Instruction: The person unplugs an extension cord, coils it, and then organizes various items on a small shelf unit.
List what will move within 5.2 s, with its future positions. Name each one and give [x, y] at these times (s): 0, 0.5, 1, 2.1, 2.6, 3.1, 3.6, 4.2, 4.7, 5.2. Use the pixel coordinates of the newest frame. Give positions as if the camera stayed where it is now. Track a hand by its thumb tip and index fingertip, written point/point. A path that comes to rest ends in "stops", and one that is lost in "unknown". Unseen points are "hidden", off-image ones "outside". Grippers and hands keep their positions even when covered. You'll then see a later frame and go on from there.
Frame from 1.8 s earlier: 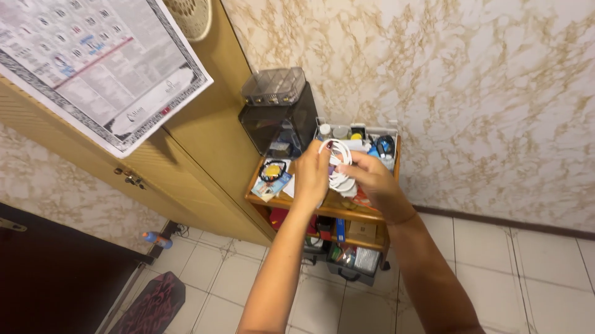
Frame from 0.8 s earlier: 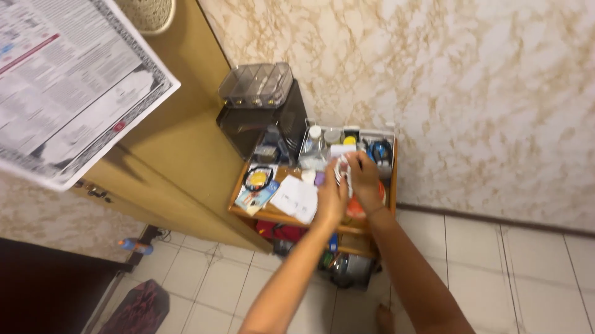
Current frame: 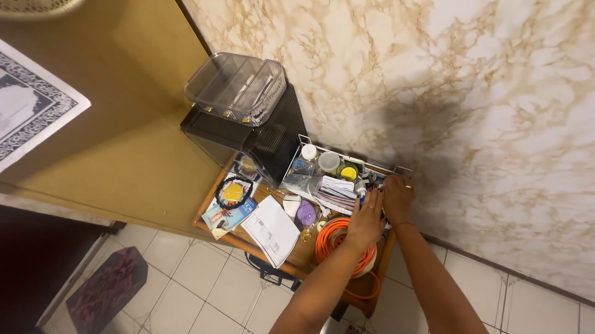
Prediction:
stack of pale purple and white cards: [337, 192] [337, 192] [333, 189] [312, 198] [276, 226] [323, 173] [357, 177] [389, 164] [353, 179] [383, 176]
clear plastic bag with white contents: [300, 184] [300, 184] [304, 183] [264, 223] [259, 220] stops
left hand: [384, 219]/[381, 192] [362, 219]/[371, 194] [289, 191]/[301, 183] [264, 224]/[249, 217] [277, 235]/[270, 222] [302, 201]/[310, 189] [312, 193]/[315, 194] [324, 181]/[327, 181] [323, 191]/[323, 189] [313, 193]/[314, 199]
right hand: [383, 183]/[385, 186] [380, 188]/[387, 173] [331, 202]/[344, 175] [319, 205]/[325, 191] [287, 233]/[285, 223] [334, 179]/[342, 169] [368, 185]/[374, 176] [396, 177]/[408, 158] [363, 181]/[360, 181] [389, 188]/[398, 170]

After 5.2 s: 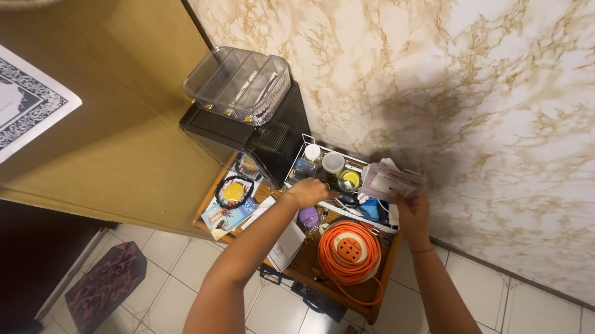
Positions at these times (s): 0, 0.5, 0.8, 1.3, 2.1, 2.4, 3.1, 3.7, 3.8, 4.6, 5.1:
stack of pale purple and white cards: [390, 182] [344, 189] [348, 191] [346, 200] [323, 195] [327, 195] [345, 195] stops
small clear plastic packet: [304, 170] [304, 170] [304, 170] [304, 170] [304, 170] [304, 170] [304, 170] [303, 167] [305, 169] [326, 164] [311, 180]
left hand: [315, 195]/[317, 200] [320, 181]/[319, 184] [321, 185]/[321, 185] [320, 194]/[321, 186] [314, 190]/[326, 179] [325, 190]/[326, 193] [327, 203]/[323, 174] [286, 209]/[293, 197] [288, 204]/[295, 193] [303, 177]/[305, 180] [301, 168]/[306, 172]
right hand: [394, 192]/[404, 174] [353, 192]/[349, 184] [361, 198]/[354, 189] [362, 203]/[351, 198] [339, 203]/[339, 195] [337, 202]/[337, 191] [352, 182]/[352, 180] [310, 169]/[313, 159] [311, 173]/[311, 163] [332, 173]/[331, 163] [321, 186]/[321, 180]

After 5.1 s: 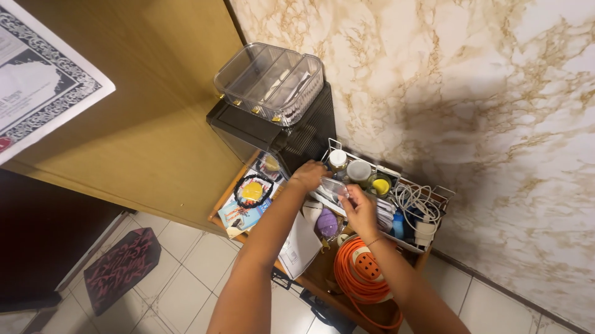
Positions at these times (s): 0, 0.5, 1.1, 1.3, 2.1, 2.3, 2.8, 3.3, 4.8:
clear plastic bag with white contents: hidden hidden hidden hidden [283, 234] [285, 231] [292, 222] [332, 193] [340, 179]
small clear plastic packet: [331, 190] [328, 197] [317, 199] [318, 198] [324, 193] stops
left hand: [321, 176]/[326, 180] [319, 174]/[326, 178] [319, 183]/[322, 185] [321, 185]/[333, 178] [283, 239]/[276, 234] [277, 235]/[277, 234] [286, 230]/[289, 229] [297, 215]/[300, 205] [330, 192]/[330, 185]
right hand: [341, 198]/[341, 191] [339, 206]/[336, 195] [314, 211]/[327, 190] [318, 213]/[328, 188] [305, 242]/[301, 222] [303, 238]/[300, 216] [304, 232]/[303, 210] [339, 198]/[340, 193] [349, 180]/[351, 175]

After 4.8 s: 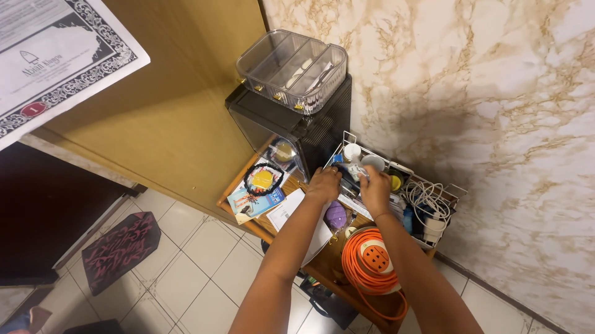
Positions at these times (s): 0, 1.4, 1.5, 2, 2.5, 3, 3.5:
clear plastic bag with white contents: [351, 173] [377, 200] [378, 199] [372, 201] stops
folded white papers: [294, 221] [294, 221] [294, 221] [294, 221] [294, 221] [299, 233] [325, 257]
left hand: [340, 186]/[339, 179] [366, 201]/[373, 194] [365, 200]/[372, 195] [357, 193]/[370, 193] [275, 235]/[280, 229] [298, 241]/[279, 237] [330, 250]/[329, 236]
right hand: [360, 175]/[362, 170] [383, 211]/[385, 209] [382, 212]/[384, 208] [371, 211]/[375, 214] [318, 231]/[330, 225] [336, 237]/[338, 232] [354, 238]/[352, 240]

